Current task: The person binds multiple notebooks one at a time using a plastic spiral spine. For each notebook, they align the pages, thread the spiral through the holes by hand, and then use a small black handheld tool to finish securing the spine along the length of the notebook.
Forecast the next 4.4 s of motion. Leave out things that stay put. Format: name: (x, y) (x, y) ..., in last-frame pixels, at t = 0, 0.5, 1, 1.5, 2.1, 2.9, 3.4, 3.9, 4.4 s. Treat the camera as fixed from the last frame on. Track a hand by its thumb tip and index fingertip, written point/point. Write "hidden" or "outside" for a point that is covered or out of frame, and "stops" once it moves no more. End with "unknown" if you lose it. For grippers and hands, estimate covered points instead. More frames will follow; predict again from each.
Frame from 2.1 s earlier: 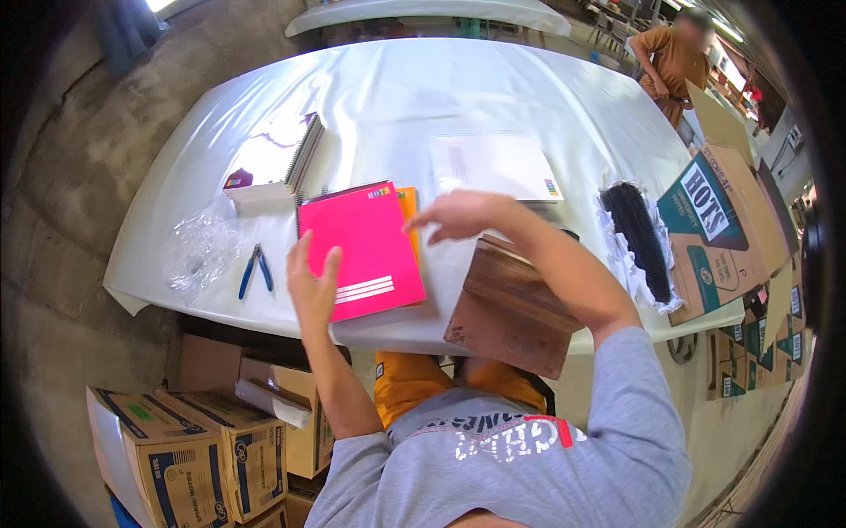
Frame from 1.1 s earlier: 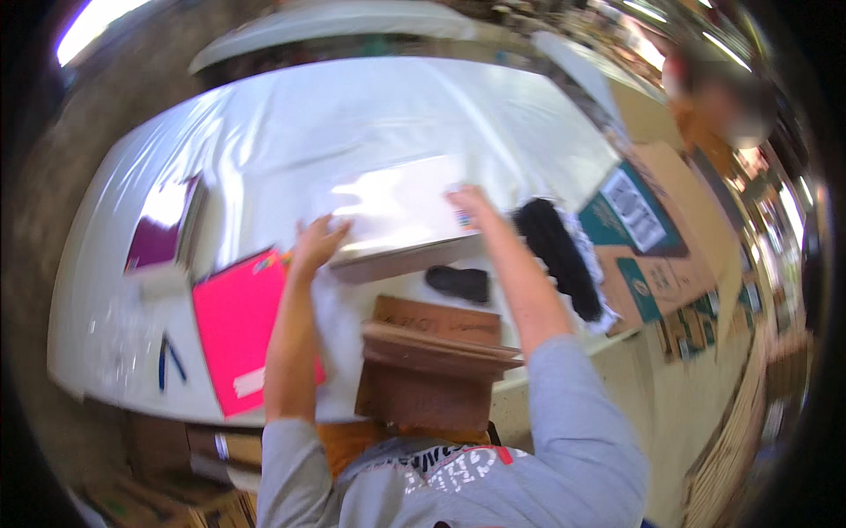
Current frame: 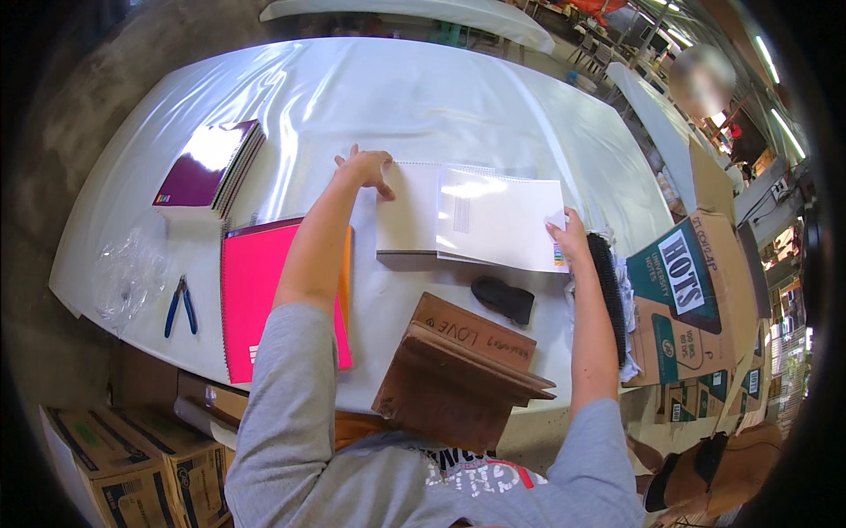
left hand: (386, 205)/(387, 158) (387, 199)/(391, 159) (389, 203)/(391, 163) (377, 164)/(367, 141) (391, 176)/(395, 151) (387, 177)/(389, 156) (393, 158)/(379, 135) (398, 165)/(388, 144) (391, 161)/(379, 147)

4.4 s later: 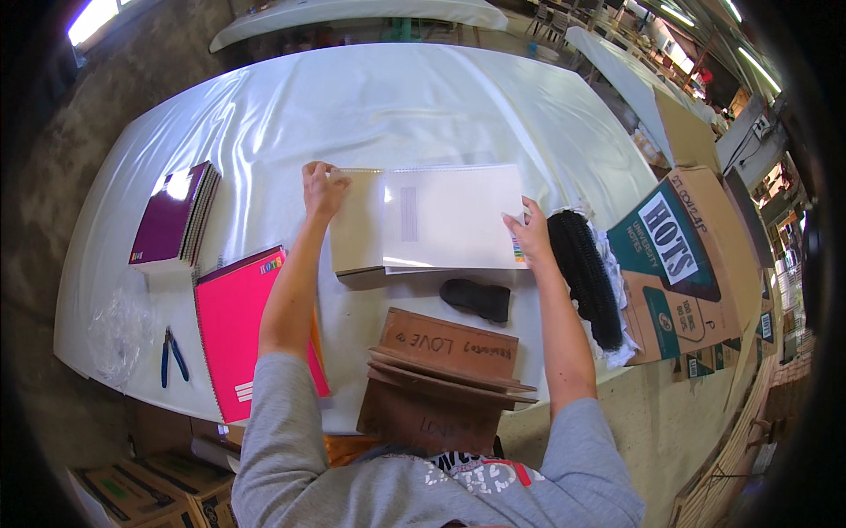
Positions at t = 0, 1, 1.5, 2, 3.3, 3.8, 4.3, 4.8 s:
white notebook: (438, 218) (415, 183) (413, 219) (368, 265) (460, 335) (461, 358) (469, 368) (454, 354)
left hand: (344, 177)/(329, 166) (372, 202)/(348, 173) (353, 289)/(325, 243) (354, 323)/(321, 291) (388, 360)/(369, 329) (370, 312)/(342, 275) (381, 304)/(370, 282) (354, 333)/(347, 297)
right hand: (503, 217)/(514, 198) (470, 189)/(489, 166) (515, 261)/(541, 220) (485, 357)/(513, 318) (515, 396)/(539, 350) (545, 375)/(587, 345) (541, 385)/(593, 352) (521, 382)/(561, 349)

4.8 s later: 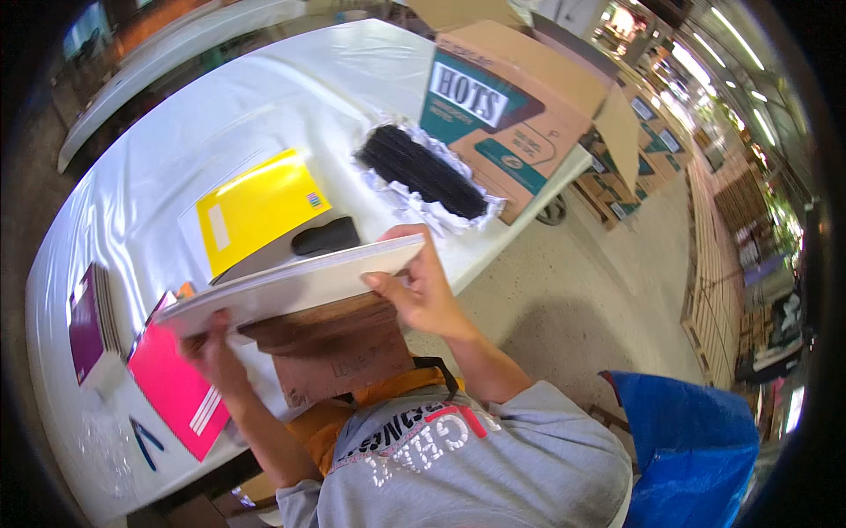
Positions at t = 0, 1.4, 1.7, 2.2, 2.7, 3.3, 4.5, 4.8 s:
white notebook: (297, 285) (281, 284) (268, 306) (264, 294) (253, 296) (256, 300) (274, 307) (284, 327)
black spiral coil: hidden hidden hidden hidden hidden (388, 242) (417, 282) (422, 322)
left hand: (222, 315)/(208, 292) (402, 268)/(349, 214) (403, 280)/(362, 280) (401, 283)/(362, 280) (387, 271)/(347, 271) (386, 274)/(355, 275) (410, 296)/(375, 292) (389, 329)/(381, 323)
right hand: (366, 277)/(386, 229) (387, 193)/(392, 175) (386, 183)/(387, 167) (379, 182)/(384, 162) (387, 161)/(390, 159) (402, 252)/(382, 232) (430, 272)/(407, 272) (448, 308)/(415, 312)

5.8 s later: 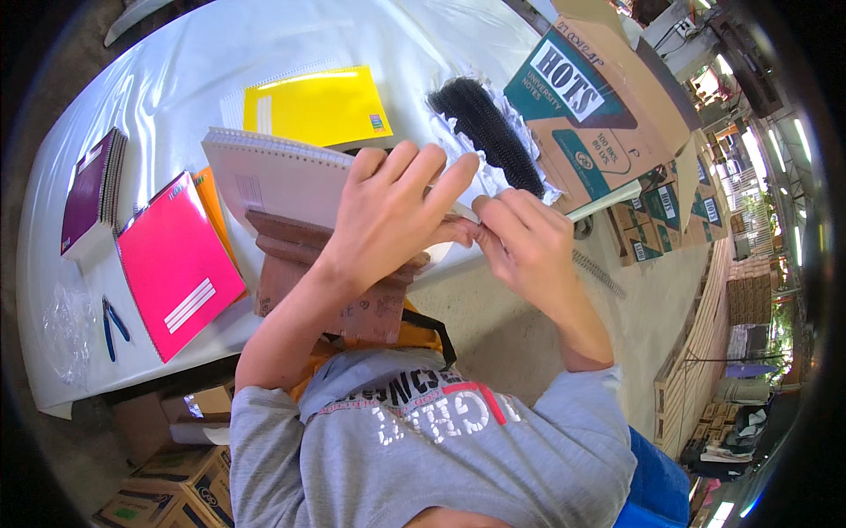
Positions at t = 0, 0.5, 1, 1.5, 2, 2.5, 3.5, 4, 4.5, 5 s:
white notebook: (311, 189) (307, 207) (350, 217) (287, 200) (284, 197) (271, 200) (351, 220) (351, 224) (323, 222) (322, 216)
black spiral coil: (582, 261) (493, 235) (494, 263) (508, 265) (501, 249) (503, 263) (489, 245) (457, 234) (419, 226) (396, 217)
black handheld tool: (377, 164) (377, 164) (377, 164) (370, 159) (562, 234) (547, 200) (511, 184) (455, 205) (365, 186) (307, 166)
left hand: (464, 226)/(452, 179) (428, 233)/(385, 196) (409, 231)/(359, 181) (433, 247)/(410, 185) (452, 240)/(395, 226) (446, 247)/(397, 224) (364, 217)/(299, 185) (356, 220)/(289, 180) (320, 192)/(235, 135) (295, 194)/(232, 153)
right hand: (465, 243)/(476, 214) (485, 253)/(490, 216) (479, 252)/(454, 218) (399, 169)/(380, 146) (516, 235)/(499, 230) (478, 215)/(479, 211) (424, 181)/(409, 177) (393, 180)/(369, 171) (366, 153)/(338, 144) (326, 152)/(296, 143)

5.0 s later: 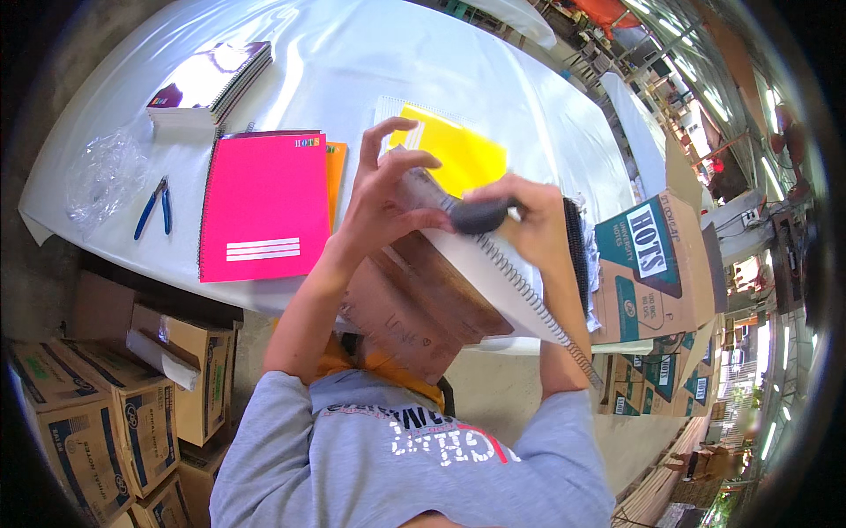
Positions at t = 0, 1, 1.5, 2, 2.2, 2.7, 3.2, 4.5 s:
white notebook: (469, 257) (572, 279) (429, 356) (434, 339) (439, 332) (456, 329) (431, 326) (505, 239)
black spiral coil: (526, 290) (651, 281) (466, 367) (489, 338) (478, 332) (472, 309) (425, 298) (400, 212)
black handheld tool: (481, 214) (722, 209) (520, 324) (443, 282) (454, 270) (443, 235) (456, 175) hidden
left hand: (452, 226)/(432, 161) (542, 239)/(531, 122) (402, 327)/(342, 244) (411, 320)/(321, 207) (421, 305)/(368, 208) (419, 299)/(368, 221) (369, 282)/(318, 196) (377, 95)/(407, 103)
right hand: (495, 211)/(483, 191) (683, 248)/(652, 179) (483, 329)/(482, 303) (438, 287)/(429, 265) (448, 274)/(439, 259) (432, 262)/(429, 238) (482, 202)/(483, 178) (568, 257)/(581, 222)

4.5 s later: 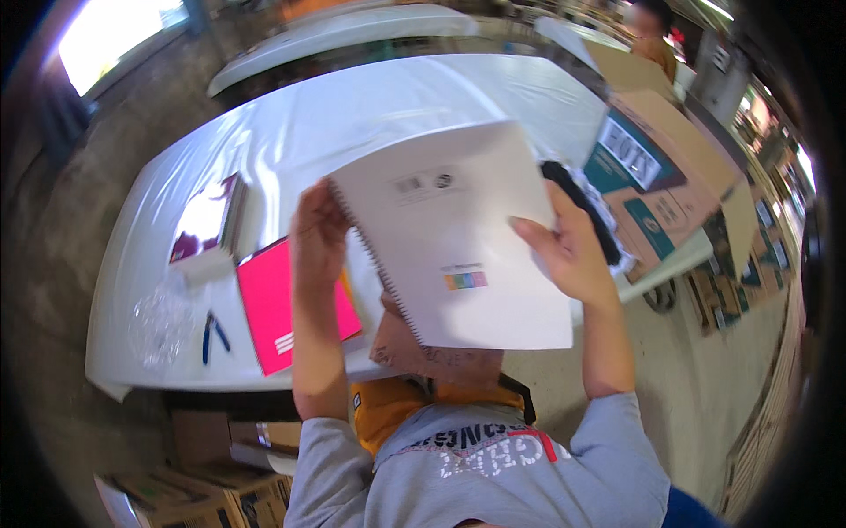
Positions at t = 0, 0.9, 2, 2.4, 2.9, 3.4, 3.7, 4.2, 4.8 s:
white notebook: (456, 238) (300, 312) (281, 297) stops
black spiral coil: (373, 261) (252, 328) (247, 332) stops
yellow notebook: (416, 190) (416, 190) (416, 190) (416, 190) (414, 187) (432, 185) (439, 184) (438, 188) (436, 181)
brown wooden stand: (436, 354) (436, 354) (436, 354) (450, 314) (460, 288) stops
left hand: (307, 188)/(331, 180) (171, 285)/(179, 279) (350, 353)/(302, 295) (407, 296)/(404, 263) (365, 193)/(335, 207) (392, 208)/(376, 203) (359, 192)/(341, 162) (359, 187)/(352, 162) (349, 160)/(343, 151)
right hand: (512, 220)/(510, 183) (318, 277)/(268, 247) (476, 184)/(471, 172) (488, 200)/(496, 188) (456, 176)/(455, 177) (475, 173)/(476, 168) (487, 177)/(490, 164) (486, 184)/(490, 174) (489, 178)/(494, 168)

